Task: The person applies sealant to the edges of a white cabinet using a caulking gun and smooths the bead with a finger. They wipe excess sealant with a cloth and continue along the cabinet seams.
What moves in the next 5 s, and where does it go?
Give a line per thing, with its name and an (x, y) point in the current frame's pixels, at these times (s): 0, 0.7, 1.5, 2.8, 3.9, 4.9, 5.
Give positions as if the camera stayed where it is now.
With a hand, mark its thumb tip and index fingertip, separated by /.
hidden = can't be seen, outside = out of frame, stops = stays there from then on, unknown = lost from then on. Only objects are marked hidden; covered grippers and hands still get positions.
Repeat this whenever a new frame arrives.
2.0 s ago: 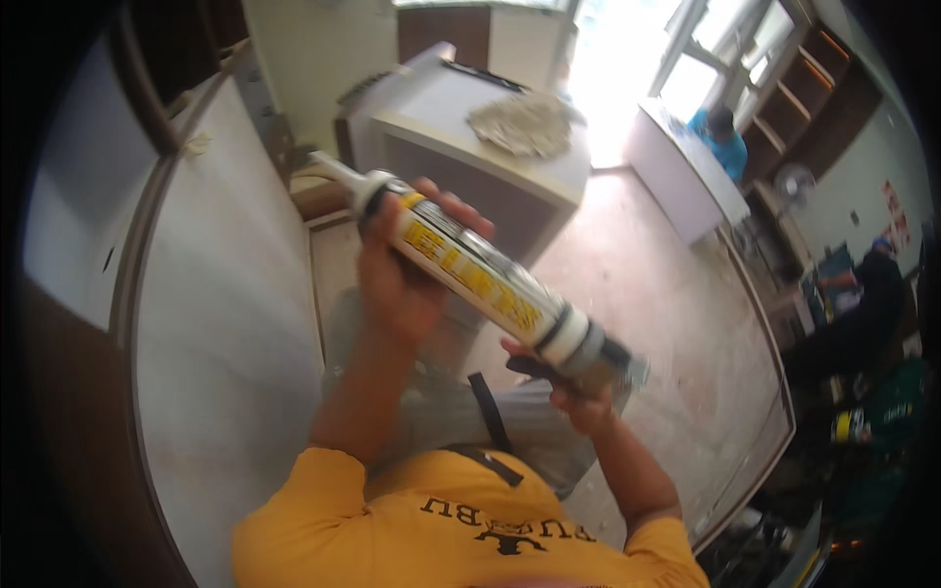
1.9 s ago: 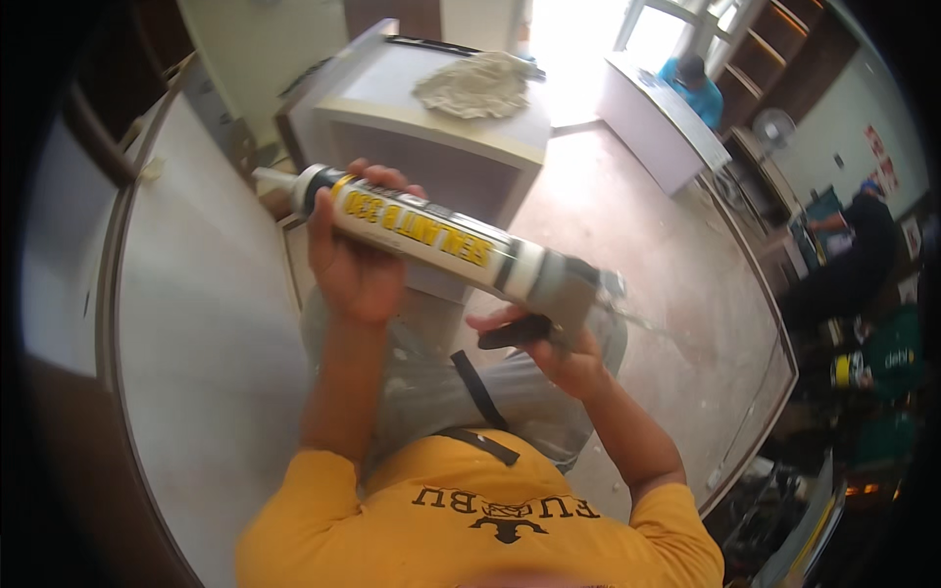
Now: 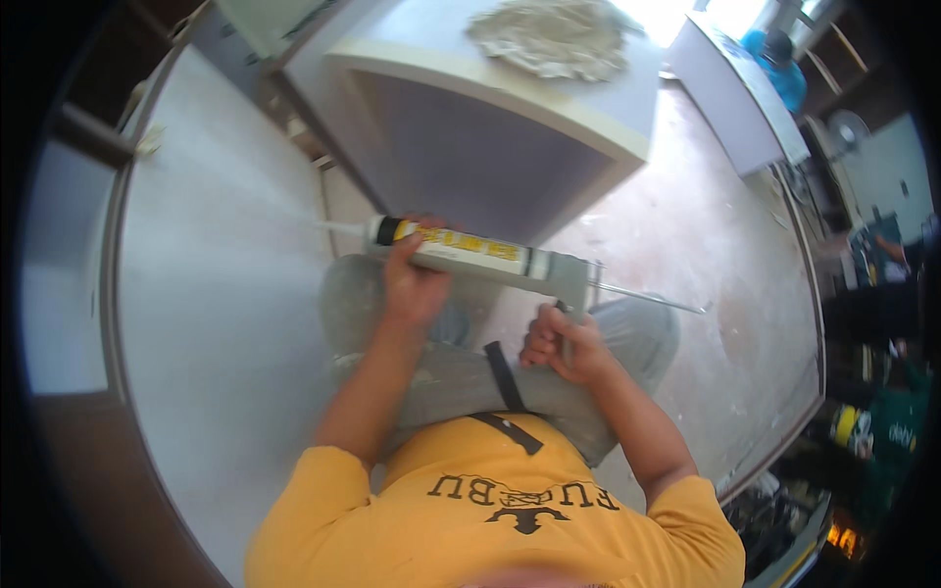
caulking gun with sealant tube: (485, 257) (486, 257) (486, 258) (550, 352) (492, 368) (514, 309) (514, 309)
left hand: (419, 238)/(413, 218) (419, 236)/(412, 216) (420, 238)/(412, 219) (508, 419)/(474, 361) (429, 396)/(427, 328) (475, 258)/(494, 229) (478, 271)/(495, 237)
right hand: (553, 311)/(551, 336) (558, 310)/(553, 336) (560, 310)/(556, 337) (618, 398)/(595, 387) (551, 419)/(549, 399) (562, 400)/(560, 379) (558, 398)/(556, 377)

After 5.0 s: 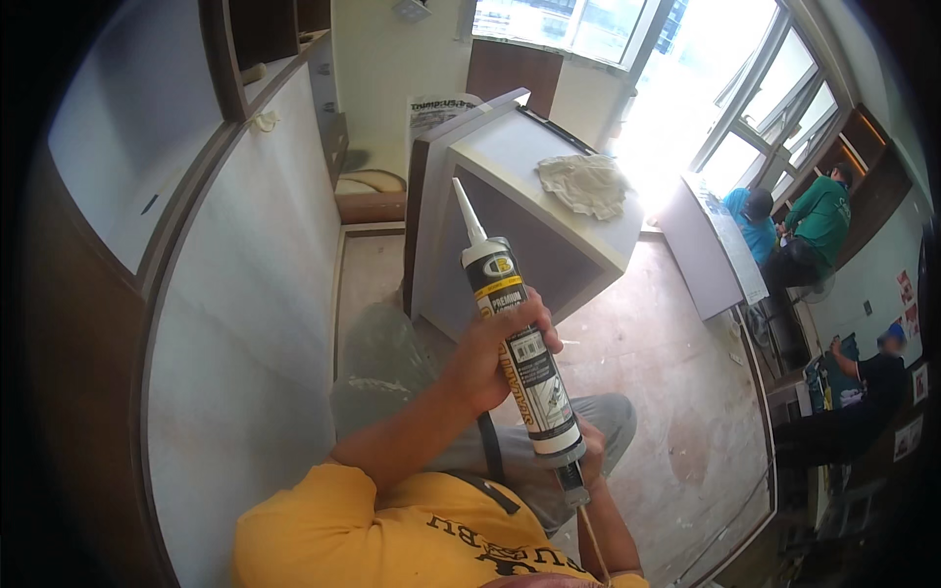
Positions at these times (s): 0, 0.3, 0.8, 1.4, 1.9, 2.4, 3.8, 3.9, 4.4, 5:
caulking gun with sealant tube: (526, 356) (515, 372) (516, 402) (513, 392) (479, 361) (478, 373) (439, 388) (444, 385) (451, 373) (499, 340)
left hand: (526, 309)/(533, 297) (502, 344)/(524, 318) (475, 207)/(468, 225) (468, 276)/(495, 250) (458, 299)/(470, 302) (459, 315)/(475, 310) (363, 301)/(387, 285) (373, 301)/(397, 285) (391, 301)/(421, 293) (490, 283)/(510, 264)
right hand: (538, 446)/(539, 427) (519, 459)/(520, 437) (539, 461)/(549, 453) (528, 452)/(532, 445) (502, 432)/(502, 417) (495, 434)/(509, 426) (517, 429)/(523, 409) (519, 431)/(525, 412) (519, 423)/(529, 415) (521, 383)/(522, 359)

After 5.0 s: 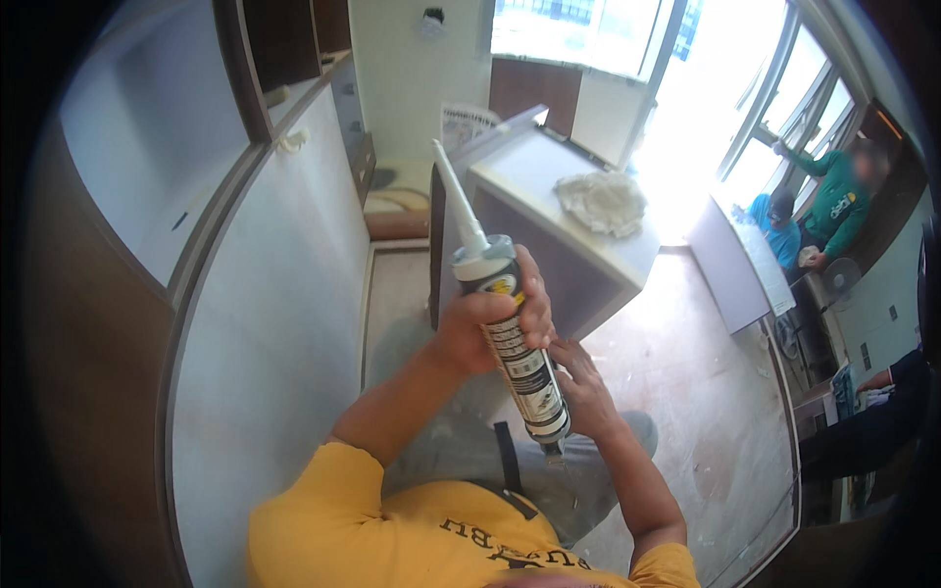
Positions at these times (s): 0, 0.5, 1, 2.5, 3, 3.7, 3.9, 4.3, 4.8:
caulking gun with sealant tube: (518, 357) (556, 367) (552, 366) (467, 292) (468, 249) (521, 293) stops
left hand: (504, 303)/(525, 285) (550, 295)/(564, 284) (546, 297)/(557, 285) (468, 208)/(467, 196) (472, 183)/(467, 166) (552, 298)/(537, 287) stops
right hand: (541, 399)/(542, 376) (543, 423)/(548, 404) (544, 426)/(548, 409) (595, 207)/(600, 210) (603, 208)/(607, 215) (560, 242)/(561, 203) (548, 244)/(552, 199) (541, 250)/(541, 202) (556, 215)/(550, 177)

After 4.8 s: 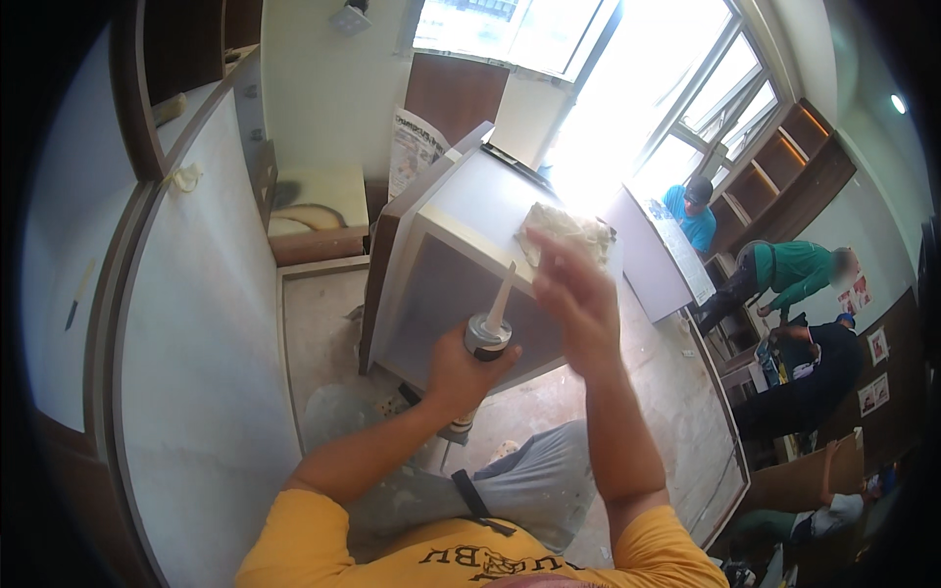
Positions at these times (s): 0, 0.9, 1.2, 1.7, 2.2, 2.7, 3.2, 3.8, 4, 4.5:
caulking gun with sealant tube: (482, 350) (421, 334) (412, 332) (388, 317) (402, 312) stops
left hand: (518, 352)/(500, 335) (463, 332)/(437, 327) (454, 325)/(430, 321) (415, 296)/(379, 258) (432, 290)/(391, 248) stops
right hand: (537, 279)/(527, 230) (502, 165)/(490, 151) (495, 169)/(490, 158) (500, 171)/(487, 157) (503, 174)/(486, 155) (479, 197)/(467, 174) (507, 160)/(493, 151) (506, 163)/(489, 153) (503, 171)/(485, 157) (476, 228)/(453, 207)

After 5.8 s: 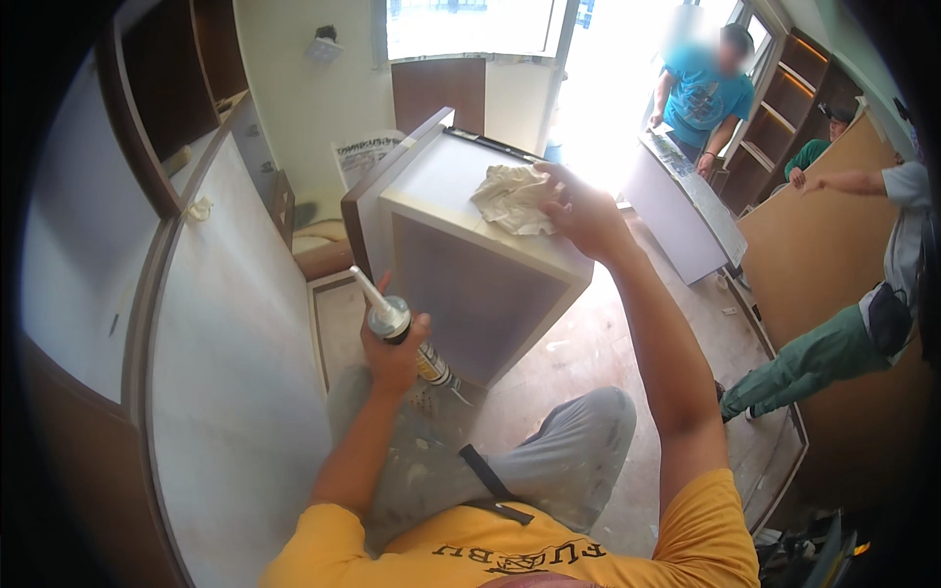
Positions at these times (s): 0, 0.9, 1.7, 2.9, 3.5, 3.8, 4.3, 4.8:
caulking gun with sealant tube: (410, 345) (409, 412) (513, 410) (508, 431) (424, 376) (428, 390) (448, 385) (428, 355)
left hand: (425, 320)/(389, 278) (234, 306)/(288, 291) (459, 373)/(476, 344) (435, 417)/(446, 380) (460, 364)/(433, 348) (470, 389)/(448, 373) (483, 384)/(464, 369) (454, 348)/(438, 341)
right hand: (541, 199)/(551, 199) (543, 472)/(561, 405) (553, 494)/(547, 494) (558, 498)/(552, 496) (526, 435)/(494, 386) (421, 399)/(372, 361) (440, 364)/(404, 354) (431, 241)/(407, 241)

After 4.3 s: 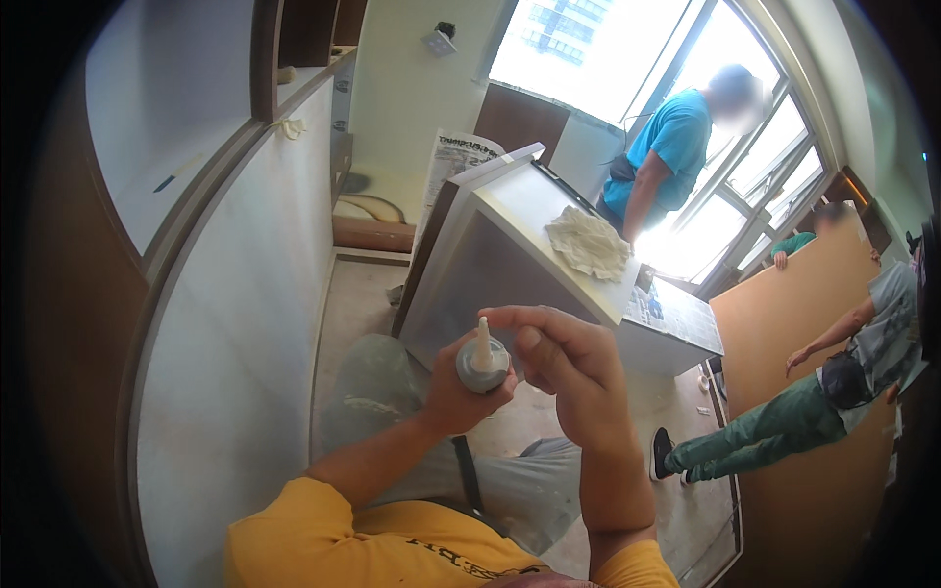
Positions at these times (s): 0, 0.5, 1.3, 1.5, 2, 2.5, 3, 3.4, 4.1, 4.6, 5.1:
caulking gun with sealant tube: (482, 370) (462, 343) (427, 293) (427, 298) (436, 301) stops
left hand: (513, 379)/(502, 361) (489, 345)/(476, 334) (445, 287)/(422, 249) (446, 290)/(424, 253) (454, 297)/(424, 248) (458, 295)/(427, 246) (455, 298)/(426, 249) stops
right hand: (523, 334)/(492, 318) (531, 242)/(505, 236) (528, 180)/(518, 181) (526, 182)/(518, 180) (516, 195)/(505, 187) (495, 204)/(490, 191) (545, 182)/(537, 175) (550, 173)/(538, 168) (511, 187)/(502, 189) (523, 195)/(507, 190) (501, 202)/(489, 199)

